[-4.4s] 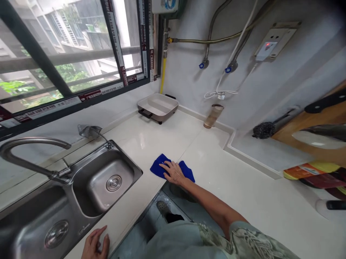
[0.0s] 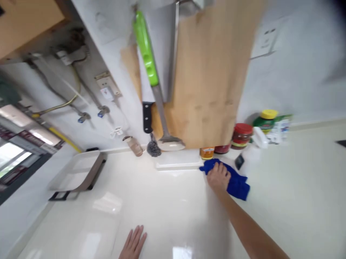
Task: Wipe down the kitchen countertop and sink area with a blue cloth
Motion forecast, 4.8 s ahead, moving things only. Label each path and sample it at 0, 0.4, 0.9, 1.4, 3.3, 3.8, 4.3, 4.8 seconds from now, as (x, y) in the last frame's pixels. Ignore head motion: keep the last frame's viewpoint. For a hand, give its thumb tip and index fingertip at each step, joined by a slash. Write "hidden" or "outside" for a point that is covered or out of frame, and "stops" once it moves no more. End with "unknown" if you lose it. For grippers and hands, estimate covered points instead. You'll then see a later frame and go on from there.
blue cloth: (227, 178) (206, 198) (164, 219) hidden (142, 180) (129, 170) (119, 170) (111, 188)
right hand: (211, 172)/(217, 163) (189, 194)/(194, 183) (154, 226)/(152, 211) unknown

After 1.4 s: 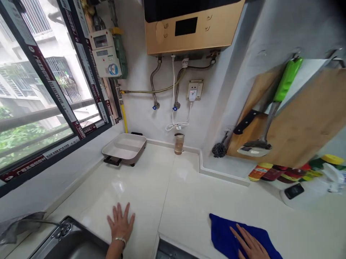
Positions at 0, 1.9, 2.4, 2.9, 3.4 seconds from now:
blue cloth: hidden (181, 173) (167, 160) (157, 157) (151, 169)

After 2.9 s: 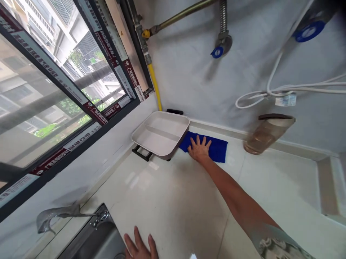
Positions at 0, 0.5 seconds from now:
blue cloth: (204, 147) (194, 167)
right hand: (190, 146)/(193, 138) (180, 170)/(180, 159)

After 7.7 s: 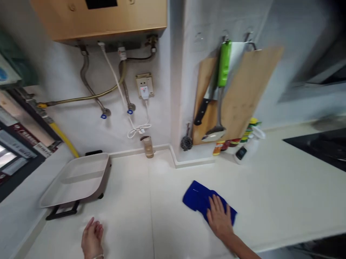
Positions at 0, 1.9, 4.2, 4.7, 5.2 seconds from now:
blue cloth: (209, 203) (193, 183) (153, 180) (156, 164) (157, 162)
left hand: (96, 224)/(94, 221) (204, 191)/(194, 178) (165, 178)/(155, 172) (165, 159)/(157, 157) (167, 159)/(160, 156)
right hand: (205, 207)/(206, 196) (295, 245)/(283, 236) unknown

